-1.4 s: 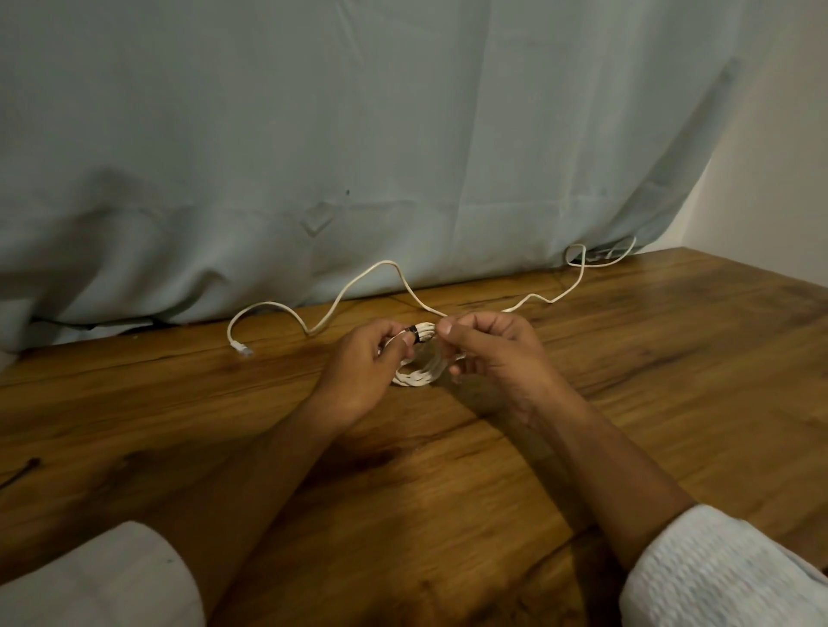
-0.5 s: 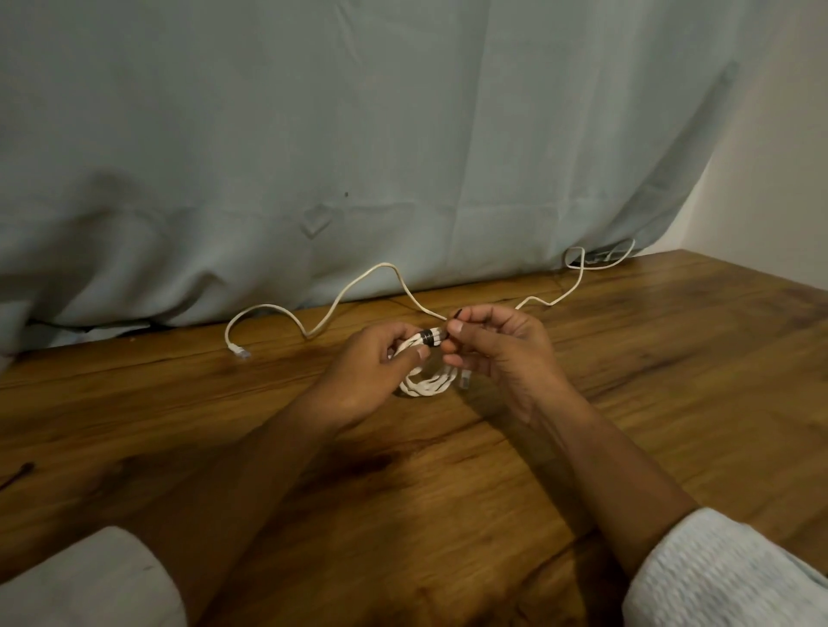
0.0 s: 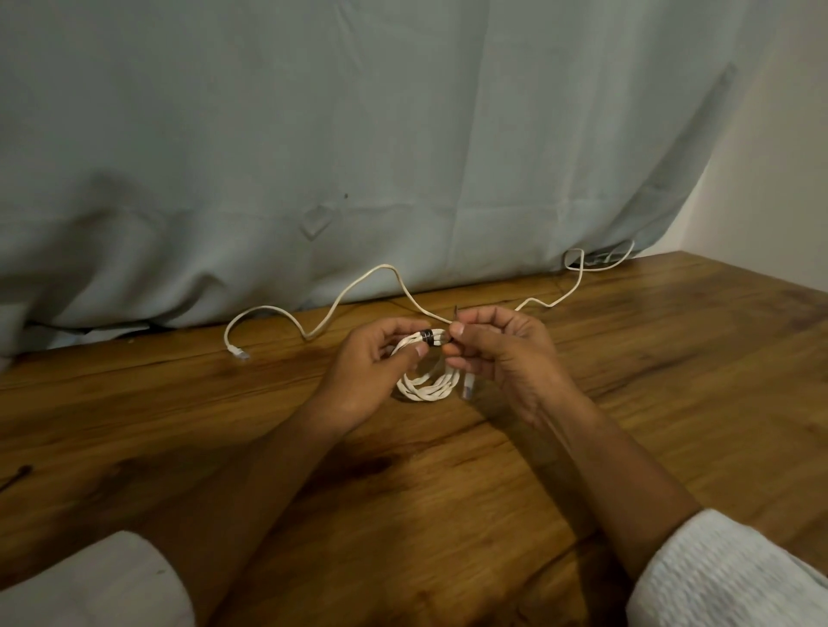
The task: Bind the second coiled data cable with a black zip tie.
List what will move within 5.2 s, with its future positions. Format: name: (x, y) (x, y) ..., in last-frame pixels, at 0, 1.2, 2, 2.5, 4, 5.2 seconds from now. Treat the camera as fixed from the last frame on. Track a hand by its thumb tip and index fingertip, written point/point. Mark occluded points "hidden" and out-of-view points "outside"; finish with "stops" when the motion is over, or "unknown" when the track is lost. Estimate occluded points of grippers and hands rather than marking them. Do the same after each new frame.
right hand: (454, 333)/(455, 322) (449, 347)/(452, 347) (444, 349)/(439, 345) (445, 347)/(441, 336) (452, 340)/(446, 329) (466, 356)/(451, 351)

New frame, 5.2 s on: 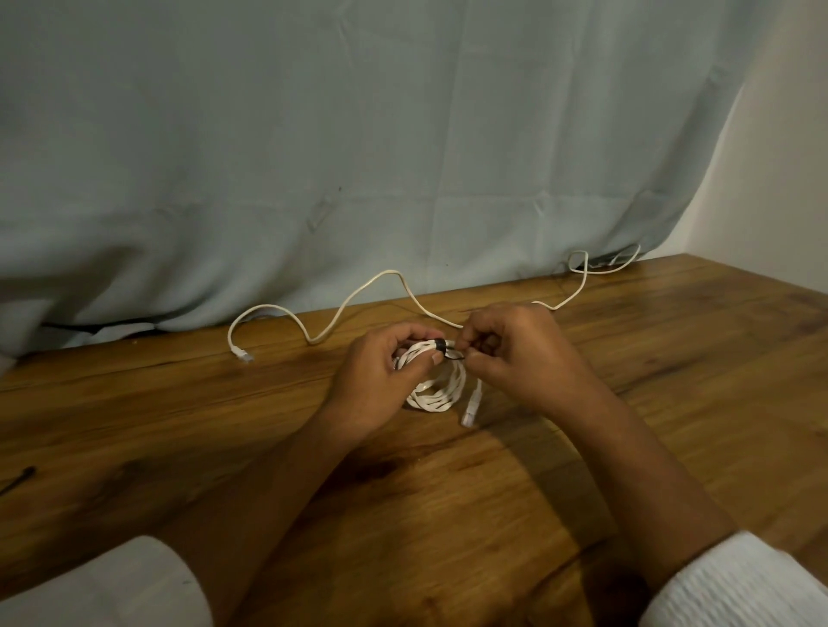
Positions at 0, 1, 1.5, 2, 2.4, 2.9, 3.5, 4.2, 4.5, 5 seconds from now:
white data cable: (432, 379) (430, 378) (428, 378) (427, 385) (427, 389) (437, 388) (441, 389) (445, 385) (452, 385) (445, 385)
black zip tie: (444, 346) (440, 346) (438, 345) (442, 353) (441, 361) (452, 357) stops
left hand: (435, 352)/(441, 333) (434, 356)/(436, 332) (429, 352)/(435, 331) (432, 365)/(440, 347) (432, 371)/(442, 351) (439, 360)/(452, 347) (448, 366)/(444, 345) (446, 355)/(452, 357) (454, 356)/(453, 347) (445, 356)/(446, 356)
right hand: (470, 358)/(456, 353) (452, 353)/(447, 346) (451, 353)/(448, 347) (447, 366)/(426, 333) (442, 370)/(428, 352) (456, 332)/(453, 331) (449, 334)/(449, 325) (449, 337)/(447, 341) (457, 338)/(453, 342) (452, 338)/(443, 344)

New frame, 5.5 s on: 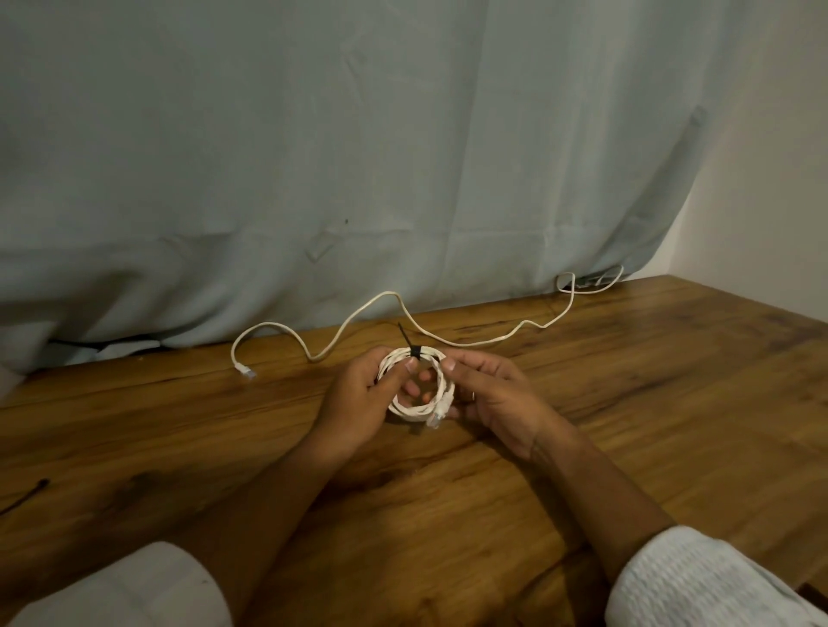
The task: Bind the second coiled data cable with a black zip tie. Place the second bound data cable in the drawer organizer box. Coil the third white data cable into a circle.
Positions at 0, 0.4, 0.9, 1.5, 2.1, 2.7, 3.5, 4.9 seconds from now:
white data cable: (417, 385) (410, 390) (425, 410) (541, 419) outside outside outside hidden
black zip tie: (414, 349) (410, 354) (421, 369) (536, 375) outside outside outside hidden
left hand: (409, 361)/(415, 368) (405, 361)/(412, 371) (416, 378)/(427, 383) (535, 391)/(542, 392) outside outside outside (300, 374)/(275, 361)
right hand: (444, 366)/(424, 357) (441, 371)/(434, 399) (466, 399)/(461, 401) (566, 419)/(561, 389) outside outside outside (322, 401)/(333, 387)

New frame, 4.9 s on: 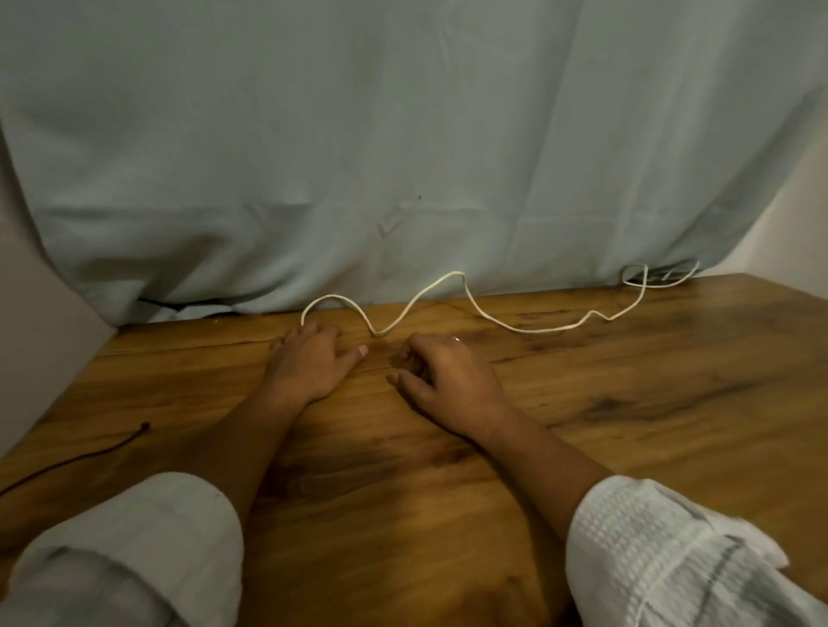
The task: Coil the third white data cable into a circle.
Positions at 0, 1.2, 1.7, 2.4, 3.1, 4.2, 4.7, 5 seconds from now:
white data cable: (498, 323) (552, 330) (539, 339) (540, 340) (566, 348) (560, 380) (567, 397) (559, 382)
left hand: (365, 346)/(339, 332) (427, 298)/(443, 301) (431, 313)/(447, 318) (455, 349)/(462, 355) (464, 301)/(468, 328) (431, 277)/(438, 271) (426, 290)/(424, 279) (429, 298)/(435, 287)
right hand: (392, 373)/(402, 361) (446, 379)/(454, 377) (428, 391)/(424, 379) (447, 364)/(452, 364) (497, 328)/(478, 316) (454, 384)/(435, 343) (466, 377)/(453, 346) (450, 381)/(452, 377)

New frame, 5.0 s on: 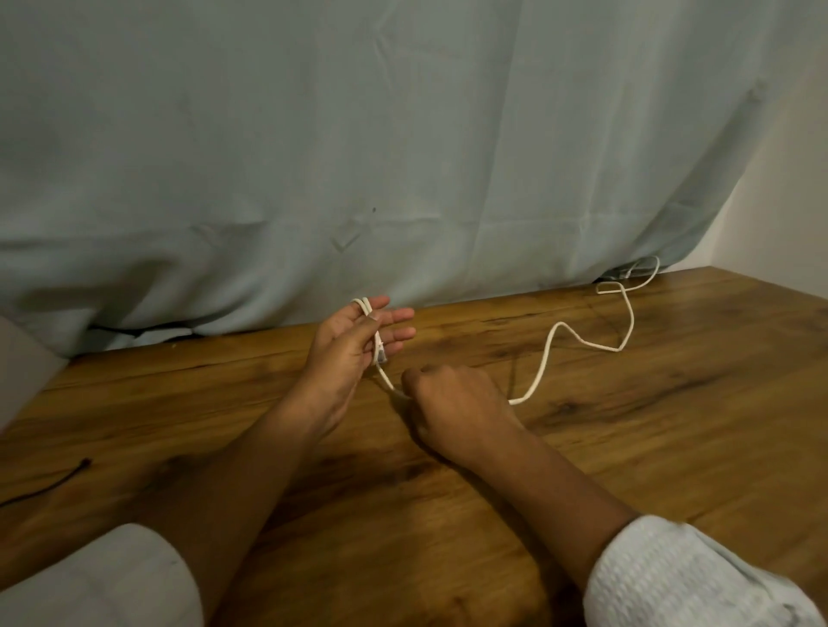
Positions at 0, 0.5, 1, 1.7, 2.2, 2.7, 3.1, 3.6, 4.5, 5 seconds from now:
white data cable: (534, 385) (506, 320) (423, 365) (388, 339) (378, 362) (410, 368) (398, 358) (369, 348) (381, 372) (415, 372)
left hand: (382, 311)/(388, 300) (399, 350)/(414, 347) (416, 338)/(439, 367) (353, 297)/(361, 308) (386, 323)/(392, 346) (408, 324)/(420, 363) (391, 311)/(399, 338) (356, 299)/(370, 310) (404, 340)/(404, 366) (421, 330)/(427, 355)
right hand: (406, 395)/(409, 390) (410, 375)/(397, 367) (437, 335)/(427, 320) (421, 386)/(418, 376) (384, 379)/(380, 362) (442, 340)/(426, 323) (438, 359)/(426, 350) (401, 405)/(402, 396) (407, 367)/(404, 356) (442, 347)/(425, 325)

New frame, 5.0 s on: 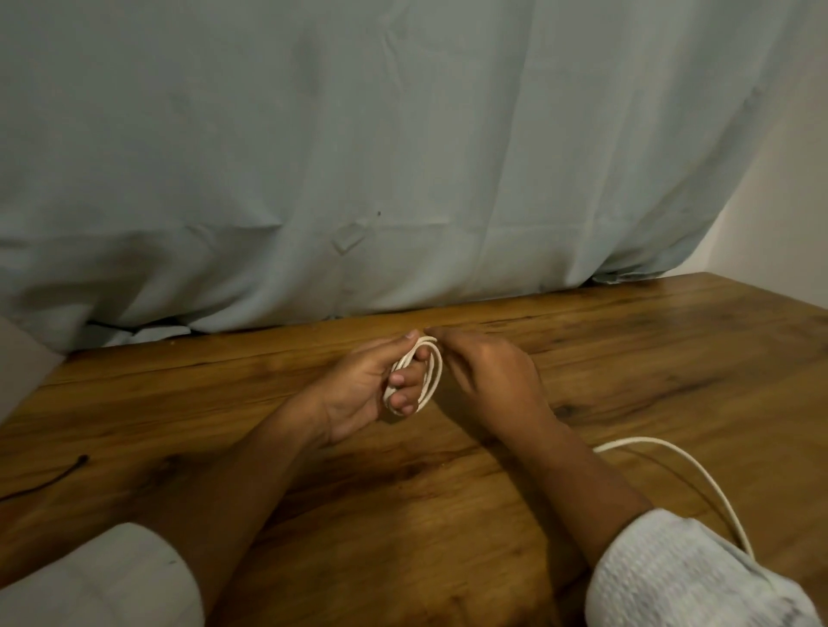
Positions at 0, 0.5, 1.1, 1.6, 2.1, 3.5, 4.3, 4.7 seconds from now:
white data cable: (414, 372) (373, 344) (383, 370) (405, 369) (406, 371) (391, 365) (389, 389) (397, 380)
left hand: (421, 331)/(426, 356) (366, 298)/(378, 309) (398, 333)/(407, 361) (404, 319)/(410, 357) (404, 311)/(410, 351) (406, 349)/(417, 360) (397, 352)/(392, 376) (432, 376)/(430, 380)
right hand: (441, 348)/(425, 326) (412, 397)/(408, 383) (408, 362)/(399, 351) (453, 329)/(445, 313) (471, 323)/(480, 340) (413, 360)/(407, 352) (405, 376)/(393, 342) (411, 372)/(418, 360)

